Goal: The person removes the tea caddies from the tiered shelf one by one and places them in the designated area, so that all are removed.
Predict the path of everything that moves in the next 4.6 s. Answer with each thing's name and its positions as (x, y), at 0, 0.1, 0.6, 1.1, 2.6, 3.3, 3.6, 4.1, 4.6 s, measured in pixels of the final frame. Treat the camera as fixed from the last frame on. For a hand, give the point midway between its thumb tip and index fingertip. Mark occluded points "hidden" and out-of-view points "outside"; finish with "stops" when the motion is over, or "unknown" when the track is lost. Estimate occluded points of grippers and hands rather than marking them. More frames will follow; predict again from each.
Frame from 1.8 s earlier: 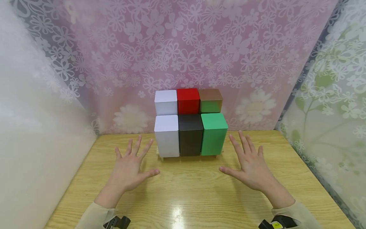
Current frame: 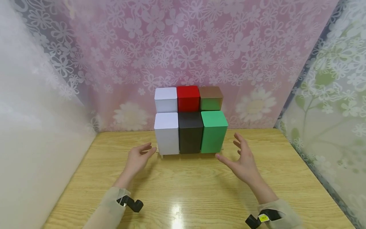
green tea caddy: (214, 132) (214, 132) (214, 132) (214, 132) (215, 131) (218, 131) (219, 132) (234, 133) (247, 133)
right hand: (230, 143) (229, 143) (227, 141) (222, 137) (217, 136) (219, 136) (221, 137) (236, 138) (249, 139)

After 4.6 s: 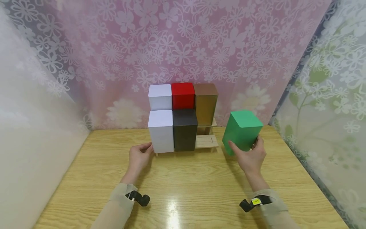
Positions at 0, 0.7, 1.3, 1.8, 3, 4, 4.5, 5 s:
green tea caddy: (242, 131) (257, 137) (259, 139) (260, 137) (263, 123) stops
right hand: (244, 137) (259, 142) (260, 144) (261, 142) (264, 126) (269, 130) (270, 137) (247, 134)

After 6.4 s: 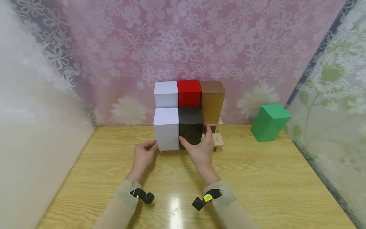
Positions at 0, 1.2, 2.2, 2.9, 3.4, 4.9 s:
black tea caddy: (191, 127) (195, 126) (215, 129) (237, 131) (250, 135) (243, 127)
right hand: (196, 129) (198, 128) (215, 131) (238, 133) (253, 136) (246, 130)

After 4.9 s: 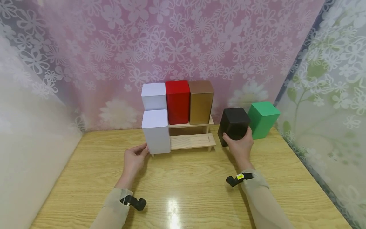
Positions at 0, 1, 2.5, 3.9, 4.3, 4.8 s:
right hand: (237, 128) (236, 125) (241, 128) (222, 128) (209, 128) (195, 127)

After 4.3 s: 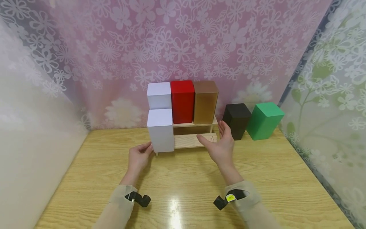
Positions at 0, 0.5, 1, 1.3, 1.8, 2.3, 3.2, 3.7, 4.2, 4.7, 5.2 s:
white tea caddy: (161, 130) (161, 130) (161, 130) (161, 130) (161, 129) (161, 128) (179, 133) (198, 136) (214, 136) (231, 136) (242, 138)
right hand: (213, 128) (199, 127) (186, 128) (176, 130) (168, 129) (165, 128) (180, 134) (199, 136) (215, 137) (231, 139) (242, 140)

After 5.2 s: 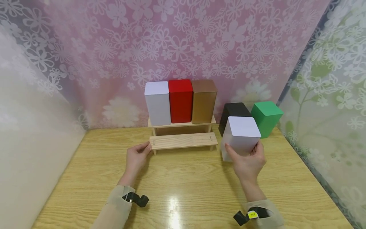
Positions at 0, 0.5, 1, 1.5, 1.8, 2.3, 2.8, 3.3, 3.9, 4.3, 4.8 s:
right hand: (241, 140) (247, 143) (246, 144) (245, 141) (245, 138) (245, 137) (244, 137) (245, 137) (255, 136) (254, 132) (234, 124)

